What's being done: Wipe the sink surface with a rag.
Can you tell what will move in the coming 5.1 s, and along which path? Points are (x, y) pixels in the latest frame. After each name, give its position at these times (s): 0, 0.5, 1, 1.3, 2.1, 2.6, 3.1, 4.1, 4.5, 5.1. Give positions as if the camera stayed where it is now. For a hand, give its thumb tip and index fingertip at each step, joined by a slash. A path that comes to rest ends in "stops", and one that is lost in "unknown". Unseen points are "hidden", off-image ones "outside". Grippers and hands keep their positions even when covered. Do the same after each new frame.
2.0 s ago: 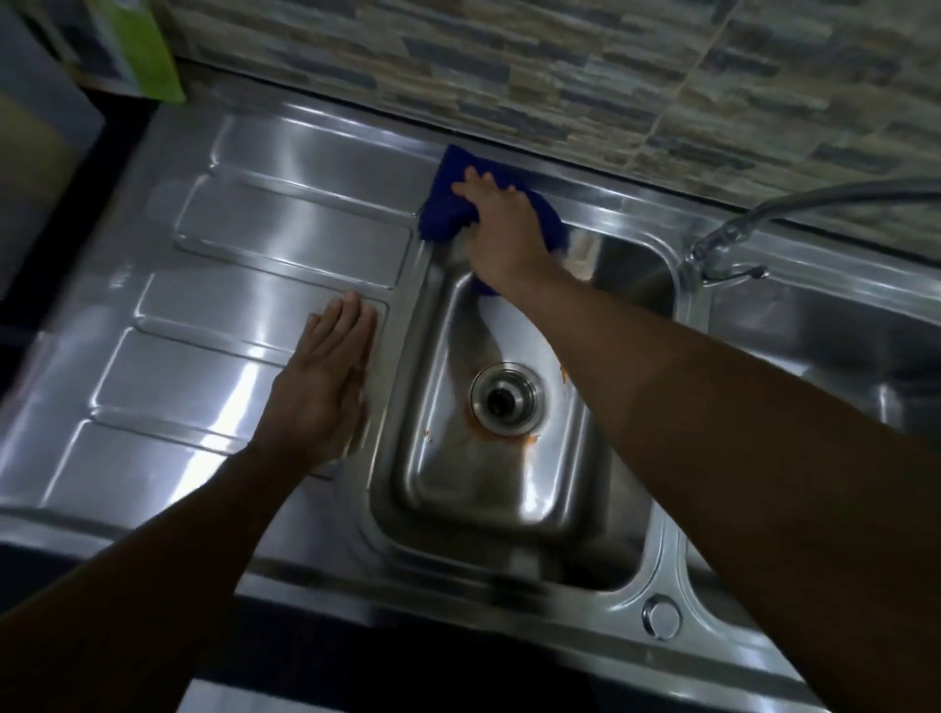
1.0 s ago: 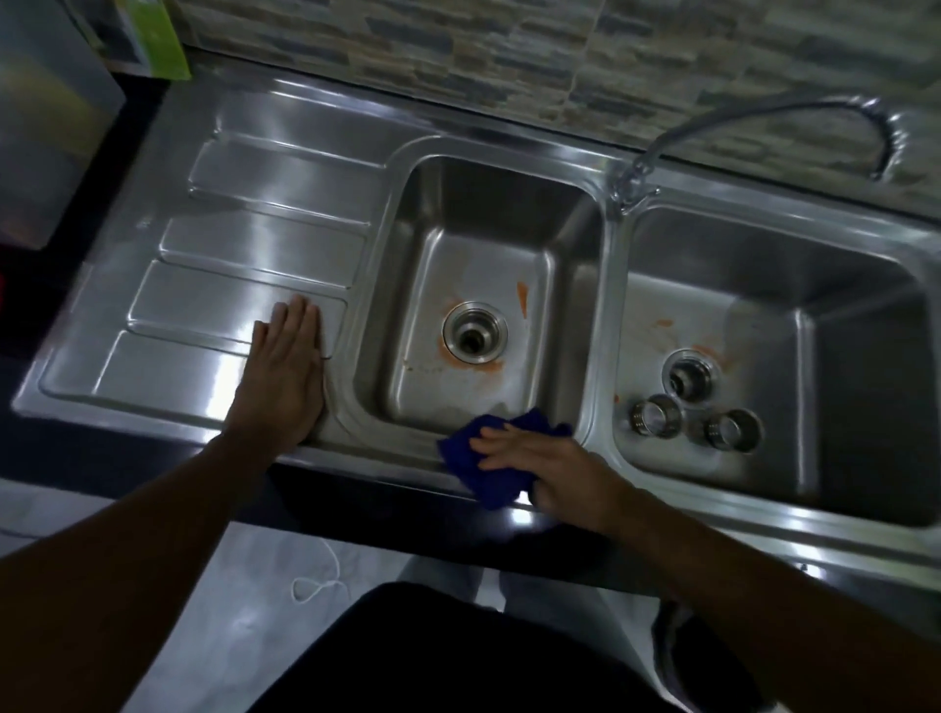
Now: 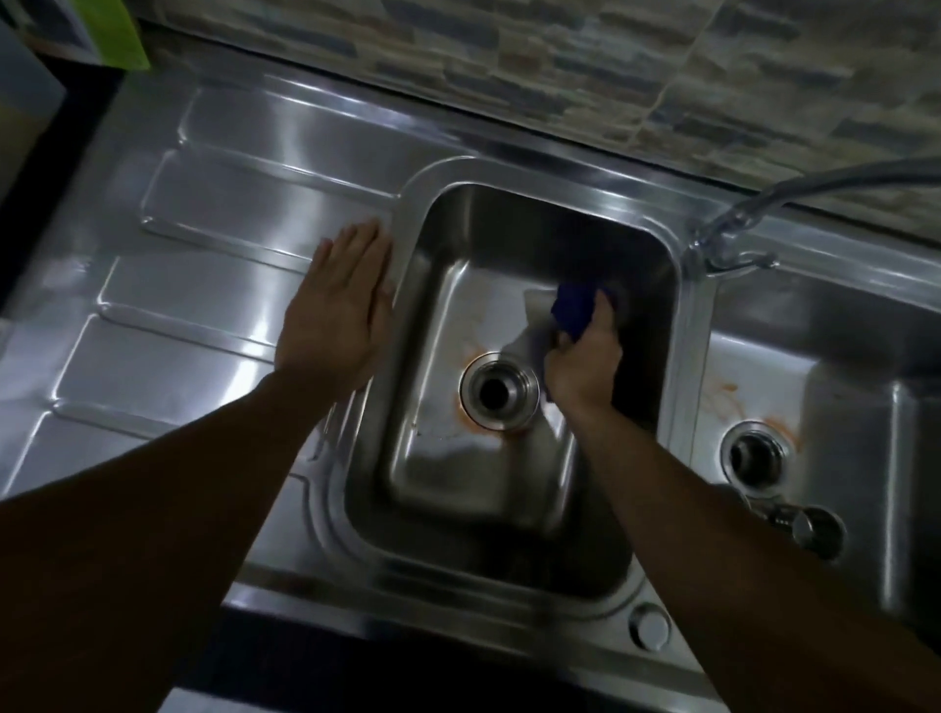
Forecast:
blue rag: (576, 309) (518, 287) (561, 318) (456, 317) (547, 320) (458, 432) (566, 318) (743, 414) (723, 331) (691, 500)
left hand: (383, 282)/(379, 235) (379, 277)/(375, 225) (378, 280)/(374, 225) (380, 278)/(374, 224) (379, 280)/(377, 222) (378, 282)/(378, 224) (380, 281)/(379, 223) (576, 401)/(590, 327) (662, 530)/(654, 460) (606, 449)/(616, 402)
right hand: (561, 336)/(600, 294) (477, 314)/(504, 280) (529, 328)/(561, 298) (416, 349)/(437, 305) (503, 354)/(541, 311) (442, 499)/(448, 426) (543, 375)/(553, 310) (737, 483)/(747, 389) (699, 385)/(728, 319) (693, 573)/(692, 492)

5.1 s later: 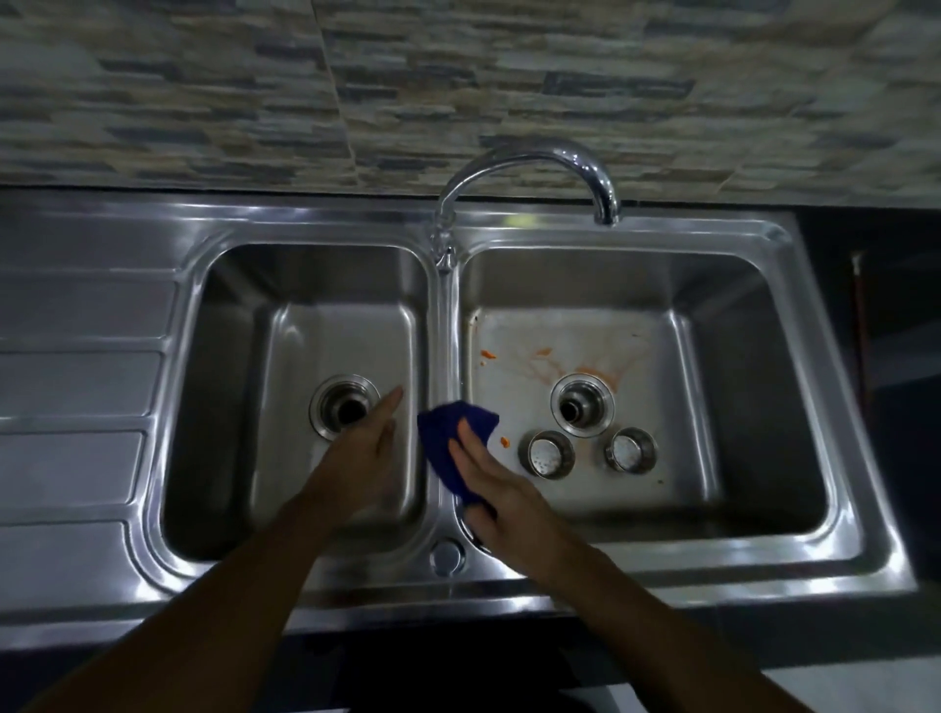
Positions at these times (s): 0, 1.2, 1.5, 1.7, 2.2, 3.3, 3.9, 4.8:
blue rag: (454, 444) (611, 239) (642, 240) (564, 242) (766, 247) (534, 509) (603, 422) (542, 322)
left hand: (392, 425)/(399, 386) (456, 336)/(446, 294) (461, 330)/(449, 291) (461, 331)/(448, 290) (523, 383)/(511, 329) (439, 443)/(443, 394) (459, 377)/(465, 331) (475, 341)/(471, 300)
right hand: (469, 502)/(451, 438) (615, 298)/(602, 230) (609, 287)/(628, 229) (554, 290)/(550, 227) (745, 304)/(757, 243) (513, 548)/(531, 484) (618, 436)/(607, 410) (527, 372)/(531, 327)

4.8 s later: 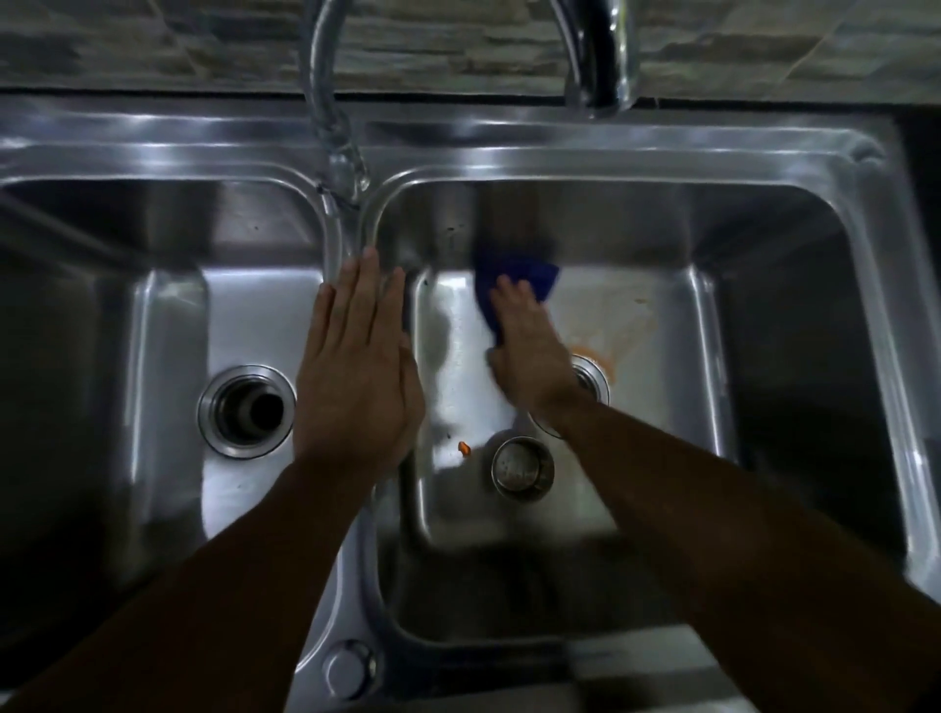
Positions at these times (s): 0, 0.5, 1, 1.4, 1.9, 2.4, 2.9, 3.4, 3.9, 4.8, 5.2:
blue rag: (515, 287) (565, 284) (633, 315) (573, 286) (625, 296) (701, 381) (657, 336) (690, 474) (697, 414) (628, 383) (686, 508)
perforated metal strainer cup: (624, 459) (624, 459) (624, 459) (624, 459) (624, 459) (624, 459) (624, 470) (601, 530) (612, 521) (621, 521) (613, 518)
left hand: (394, 335)/(387, 269) (399, 343)/(398, 271) (396, 338)/(396, 274) (404, 332)/(402, 275) (415, 350)/(419, 284) (625, 491)/(641, 400) (650, 513)/(628, 426) (642, 586)/(592, 487) (645, 565)/(599, 474) (646, 570)/(621, 480) (641, 562)/(608, 490)
right hand: (496, 354)/(500, 294) (519, 328)/(549, 283) (628, 367)/(630, 312) (537, 338)/(558, 281) (626, 353)/(620, 293) (684, 433)/(681, 376) (661, 391)/(645, 325) (698, 495)/(667, 461) (691, 463)/(672, 404) (633, 428)/(608, 380) (696, 523)/(657, 477)

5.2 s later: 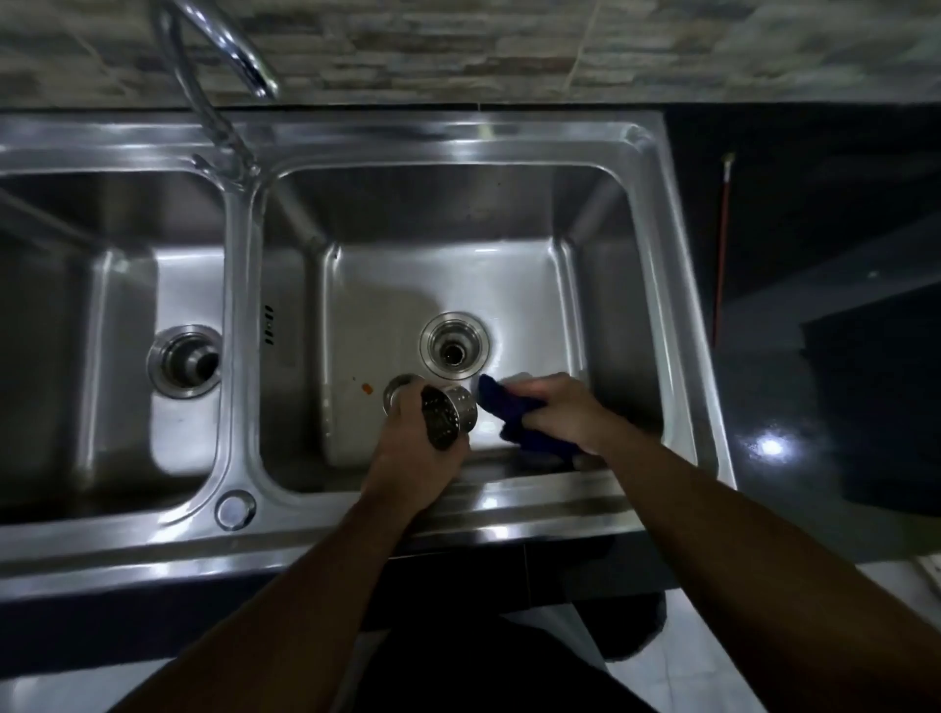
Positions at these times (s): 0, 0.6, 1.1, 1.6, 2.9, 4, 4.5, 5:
blue rag: (522, 415) (517, 407) (542, 374) (535, 364) (501, 379) (459, 413) (413, 285) (415, 418)
perforated metal strainer cup: (448, 413) (469, 349) (508, 337) (496, 279) (507, 278) stops
perforated metal strainer cup: (401, 394) (401, 394) (401, 394) hidden (351, 326) (317, 300) (319, 303) (324, 314)
left hand: (462, 440)/(440, 390) (491, 375)/(482, 331) (528, 359)/(520, 331) (513, 296)/(488, 245) (368, 355)/(347, 291) (315, 332)/(319, 263) (317, 336)/(322, 269) (331, 352)/(334, 287)
right hand: (527, 424)/(503, 393) (506, 431)/(503, 352) (535, 398)/(534, 328) (533, 403)/(525, 351) (523, 412)/(492, 370) (479, 429)/(456, 425) (418, 325)/(401, 284) (433, 435)/(402, 418)

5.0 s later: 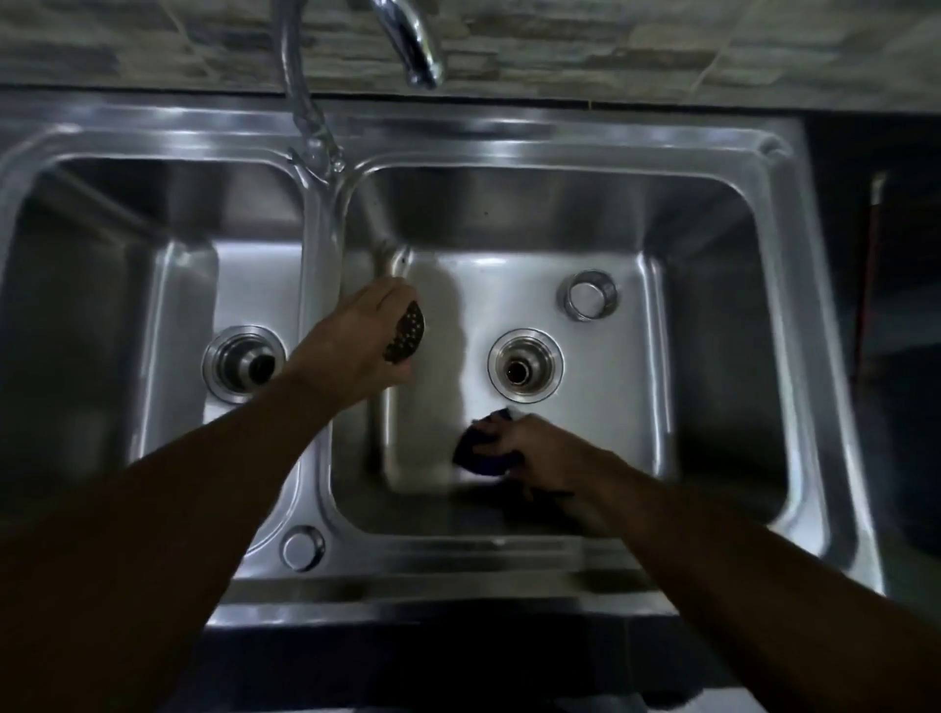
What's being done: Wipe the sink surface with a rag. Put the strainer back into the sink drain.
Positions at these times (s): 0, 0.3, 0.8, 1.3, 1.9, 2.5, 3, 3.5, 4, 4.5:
blue rag: (485, 447) (546, 425) (531, 438) (573, 420) (599, 431) (658, 507) (935, 624) outside outside outside
perforated metal strainer cup: (401, 329) (470, 388) (470, 390) (492, 345) (471, 295) stops
left hand: (409, 372)/(415, 300) (460, 366)/(479, 363) (457, 354)/(490, 390) (489, 313)/(501, 329) (490, 324)/(464, 265) (578, 439)/(590, 439) (813, 495)/(794, 494) outside (934, 538)/(938, 452) (927, 519)/(935, 451)
right hand: (506, 468)/(471, 445) (536, 430)/(522, 348) (534, 451)/(512, 383) (569, 440)/(558, 373) (592, 473)/(596, 408) (605, 479)/(609, 437) (790, 538)/(777, 456) outside outside outside

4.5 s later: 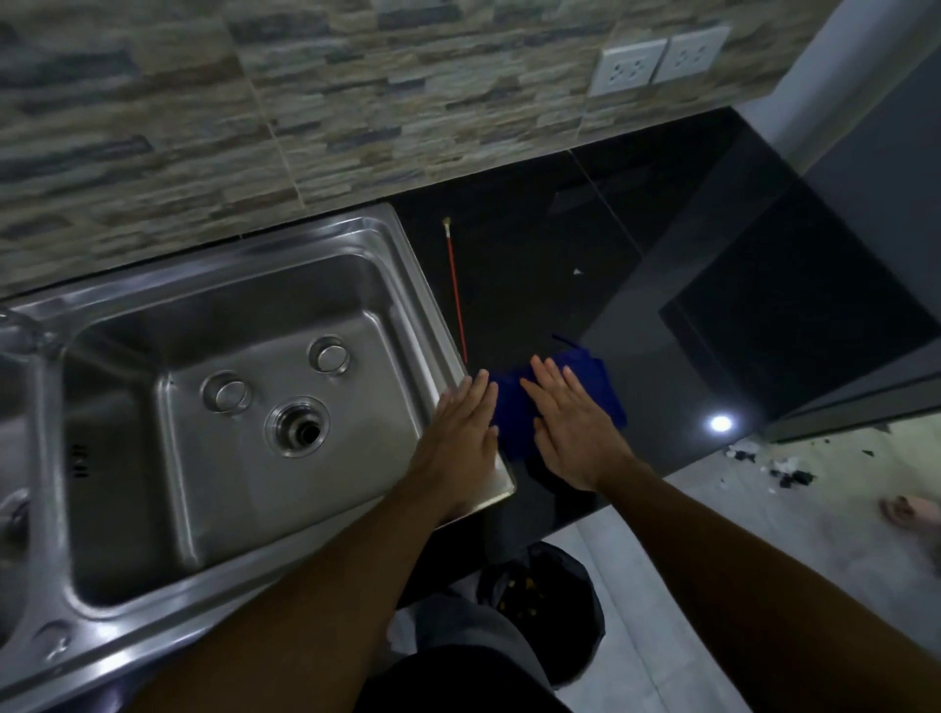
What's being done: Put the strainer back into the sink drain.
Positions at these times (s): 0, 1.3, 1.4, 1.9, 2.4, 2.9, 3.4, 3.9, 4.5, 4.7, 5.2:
blue rag: (551, 400) (374, 380) (374, 380) (374, 380) (374, 380) (374, 380) (374, 380) (374, 380) (374, 380) (374, 380) hidden
perforated metal strainer cup: (329, 356) (329, 356) (329, 356) (324, 358) (292, 423) (298, 428) (291, 429) (297, 427) (305, 425) stops
perforated metal strainer cup: (226, 393) (226, 393) (226, 393) (226, 393) (226, 393) (226, 393) (226, 393) (218, 402) (84, 446) outside outside
left hand: (493, 421)/(490, 377) (92, 427)/(80, 392) (92, 423)/(79, 387) (89, 427)/(76, 393) (88, 427)/(79, 396) (91, 427)/(89, 400) (89, 426)/(90, 402) (91, 427)/(77, 391) outside outside outside
right hand: (533, 420)/(527, 375) (296, 387)/(298, 341) (308, 377)/(313, 331) (300, 381)/(326, 335) (276, 449)/(278, 402) (286, 446)/(294, 400) (273, 432)/(271, 399) (217, 426)/(200, 379) (40, 475)/(59, 410) outside outside

